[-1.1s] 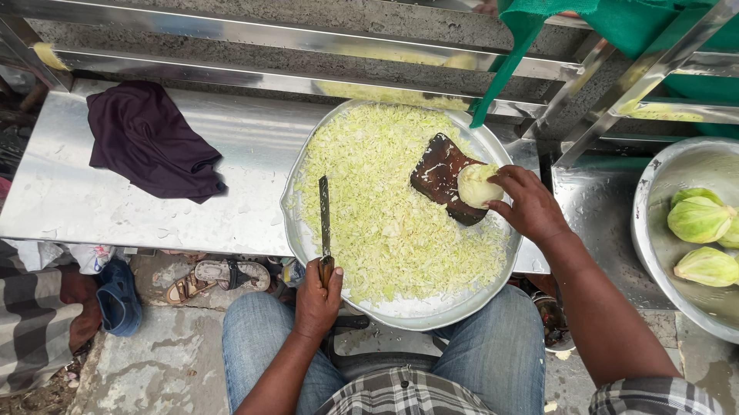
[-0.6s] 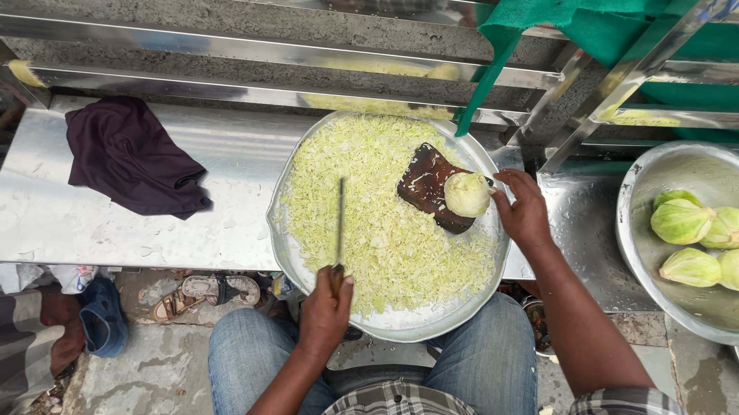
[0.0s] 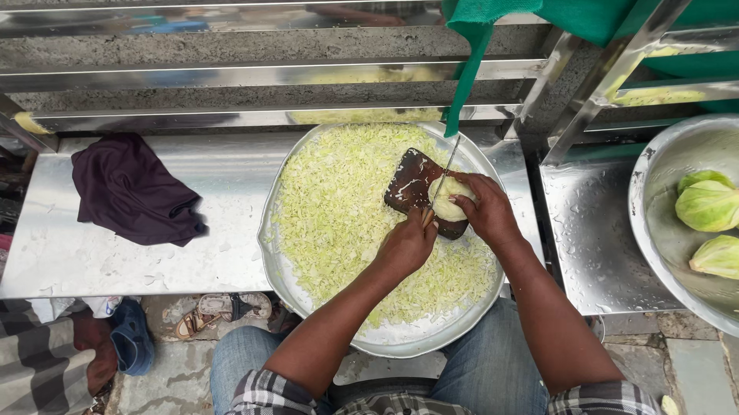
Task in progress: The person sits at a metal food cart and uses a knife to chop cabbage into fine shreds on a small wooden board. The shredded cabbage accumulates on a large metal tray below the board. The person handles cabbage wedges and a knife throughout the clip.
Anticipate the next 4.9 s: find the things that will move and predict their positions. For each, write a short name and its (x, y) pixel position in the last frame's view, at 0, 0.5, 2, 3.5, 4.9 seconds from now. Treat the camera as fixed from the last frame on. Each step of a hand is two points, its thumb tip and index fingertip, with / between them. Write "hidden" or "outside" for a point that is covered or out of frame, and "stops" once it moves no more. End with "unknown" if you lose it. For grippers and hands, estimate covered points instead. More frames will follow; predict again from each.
kitchen knife: (441, 182) (450, 191) (376, 195) (417, 214) (424, 209)
pale cabbage wedge: (450, 198) (450, 196) (447, 199) (435, 196) (442, 199)
left hand: (434, 226)/(422, 220) (439, 231)/(426, 219) (369, 232)/(358, 230) (417, 245)/(407, 247) (428, 238)/(417, 240)
right hand: (452, 200)/(457, 175) (460, 191)/(459, 183) (445, 219)/(441, 190) (436, 207)/(432, 183) (449, 211)/(444, 188)

